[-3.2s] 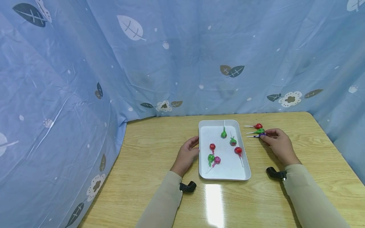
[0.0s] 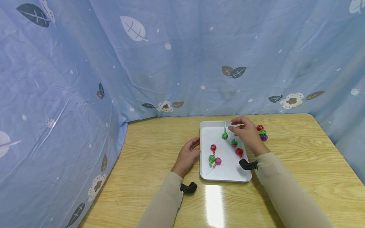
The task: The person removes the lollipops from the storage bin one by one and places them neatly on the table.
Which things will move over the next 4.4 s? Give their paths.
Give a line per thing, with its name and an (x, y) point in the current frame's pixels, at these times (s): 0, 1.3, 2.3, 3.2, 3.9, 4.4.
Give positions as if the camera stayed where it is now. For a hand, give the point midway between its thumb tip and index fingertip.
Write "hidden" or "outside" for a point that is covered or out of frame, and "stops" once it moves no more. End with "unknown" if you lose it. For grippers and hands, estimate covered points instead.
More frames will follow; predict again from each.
right hand: (232, 124) (222, 133) (220, 138) (222, 132) (220, 132) (224, 133)

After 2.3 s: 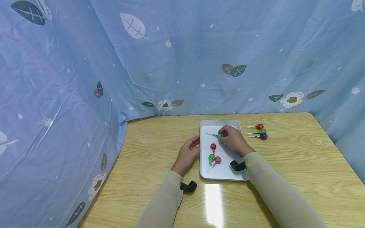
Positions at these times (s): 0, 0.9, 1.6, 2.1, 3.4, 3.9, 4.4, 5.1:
green lollipop: (218, 136) (221, 130) (220, 131) (223, 132) (233, 130) (239, 129) (244, 131) (250, 136)
right hand: (220, 137) (222, 131) (220, 131) (224, 132) (234, 130) (241, 129) (246, 131) (252, 134)

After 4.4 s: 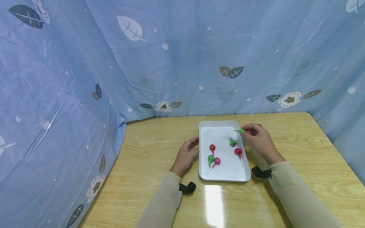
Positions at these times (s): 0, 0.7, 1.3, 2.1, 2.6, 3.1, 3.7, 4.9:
green lollipop: (242, 131) (248, 136) (254, 138) (261, 140) (262, 141) (262, 141) (263, 141) hidden
right hand: (244, 131) (249, 134) (255, 137) (264, 139) (265, 139) (266, 139) (267, 139) (262, 135)

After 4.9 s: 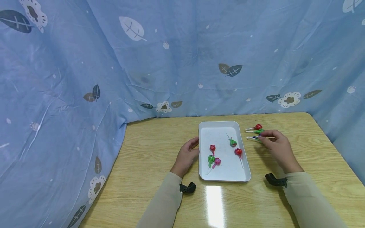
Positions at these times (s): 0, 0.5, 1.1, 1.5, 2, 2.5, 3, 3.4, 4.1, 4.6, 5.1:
green lollipop: (233, 143) (233, 143) (233, 143) (233, 143) (233, 142) (230, 144) (229, 145) (227, 145) (222, 149) (223, 146) (225, 144)
right hand: (262, 135) (254, 135) (242, 138) (234, 140) (229, 141) (226, 143) (225, 146) (225, 147) (222, 150) (223, 149) (225, 146)

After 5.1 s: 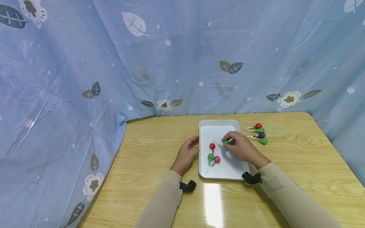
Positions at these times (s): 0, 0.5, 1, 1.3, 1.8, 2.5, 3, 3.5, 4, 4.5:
green lollipop: (225, 142) (229, 140) (234, 139) (237, 139) (240, 139) (246, 140) (253, 140) (258, 142) (260, 146) (265, 145)
right hand: (225, 144) (229, 142) (234, 141) (237, 140) (241, 141) (248, 141) (253, 141) (258, 143) (262, 145) (266, 145)

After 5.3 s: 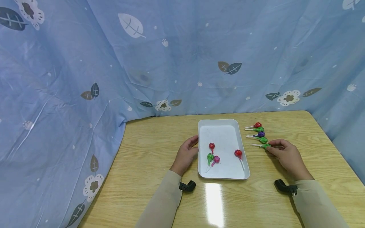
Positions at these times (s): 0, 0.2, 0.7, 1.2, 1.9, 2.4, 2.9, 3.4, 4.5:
right hand: (269, 146) (269, 146) (269, 145) (271, 144) (273, 143) (272, 142) (265, 139) (255, 141) (233, 149)

